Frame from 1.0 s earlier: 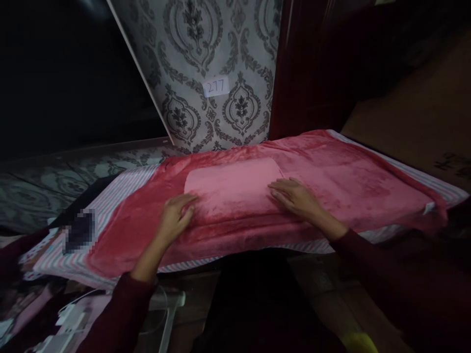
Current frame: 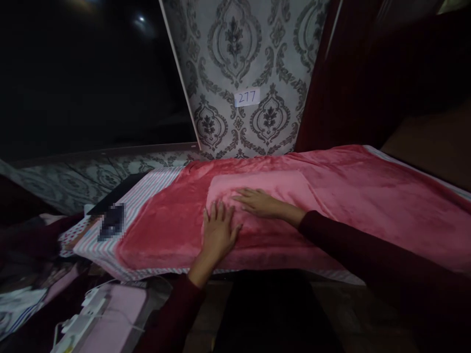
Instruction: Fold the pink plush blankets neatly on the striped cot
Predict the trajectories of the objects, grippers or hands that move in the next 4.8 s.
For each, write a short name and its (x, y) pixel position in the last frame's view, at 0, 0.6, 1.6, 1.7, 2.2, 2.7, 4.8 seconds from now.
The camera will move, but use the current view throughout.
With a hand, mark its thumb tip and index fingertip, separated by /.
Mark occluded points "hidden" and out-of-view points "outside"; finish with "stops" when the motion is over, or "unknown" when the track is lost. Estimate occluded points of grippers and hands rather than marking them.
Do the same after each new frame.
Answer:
left hand: (238, 224)/(232, 208) (237, 234)/(232, 216) (273, 246)/(274, 223) (273, 246)/(274, 223) (275, 239)/(275, 218) (307, 253)/(315, 229) (218, 227)/(216, 206)
right hand: (241, 207)/(231, 199) (218, 190)/(214, 182) (255, 192)/(248, 183) (257, 188)/(250, 178) (271, 190)/(264, 178) (278, 186)/(273, 176) (324, 228)/(308, 212)

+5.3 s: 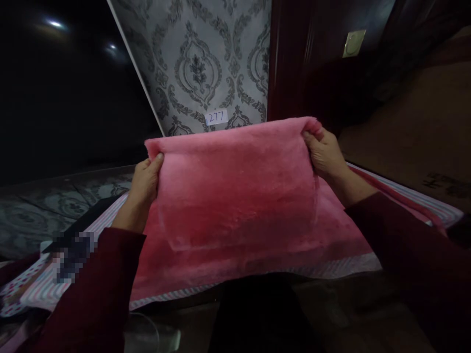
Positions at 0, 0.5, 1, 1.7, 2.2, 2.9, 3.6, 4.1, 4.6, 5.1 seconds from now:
folded light pink plush blanket: (235, 184) (239, 222) stops
left hand: (162, 153)/(165, 162) (218, 182)/(215, 178) (226, 198)/(221, 191) (216, 206)/(212, 197) (252, 249)/(250, 227) (224, 246)/(220, 228) (223, 247)/(220, 229) (227, 229)/(230, 214) (243, 194)/(246, 188) (260, 191)/(263, 184)
right hand: (298, 131)/(291, 131) (249, 175)/(247, 176) (247, 196)/(246, 189) (254, 191)/(251, 182) (232, 195)/(229, 189) (203, 221)/(193, 214) (200, 201)/(196, 193) (244, 245)/(231, 228) (242, 246)/(230, 228) (252, 233)/(243, 221)

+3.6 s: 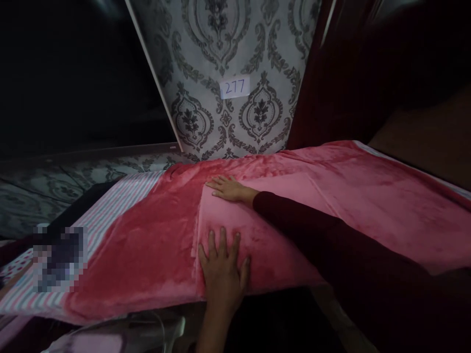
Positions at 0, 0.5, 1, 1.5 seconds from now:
left hand: (242, 255)/(238, 232) (251, 237)/(252, 216) (263, 188)/(265, 181) (290, 187)/(291, 178)
right hand: (210, 194)/(205, 183) (274, 261)/(255, 235) (272, 261)/(254, 235) (287, 247)/(272, 227)

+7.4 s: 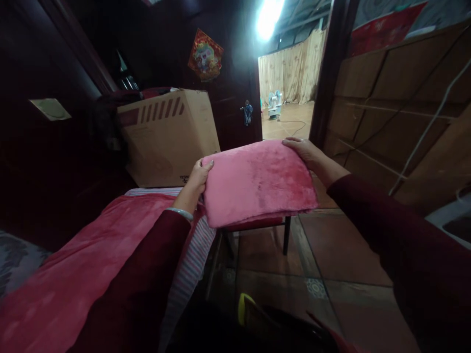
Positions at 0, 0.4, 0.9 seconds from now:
left hand: (214, 160)/(210, 155) (214, 161)/(211, 157) (249, 160)/(241, 150)
right hand: (282, 142)/(280, 140) (281, 145)/(282, 138) (250, 155)/(247, 149)

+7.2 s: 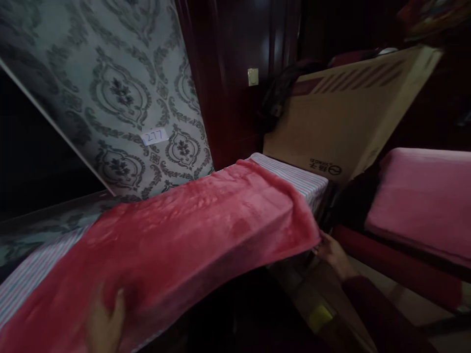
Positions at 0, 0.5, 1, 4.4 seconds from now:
large coral pink plush blanket: (177, 250) (188, 234) hidden hidden
right hand: (314, 233)/(316, 231) (323, 221)/(325, 220) unknown

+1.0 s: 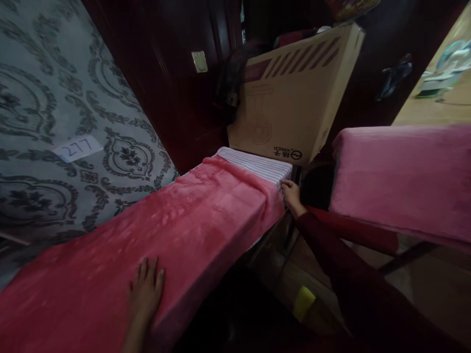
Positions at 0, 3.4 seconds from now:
left hand: (157, 269)/(154, 258) (174, 230)/(171, 218)

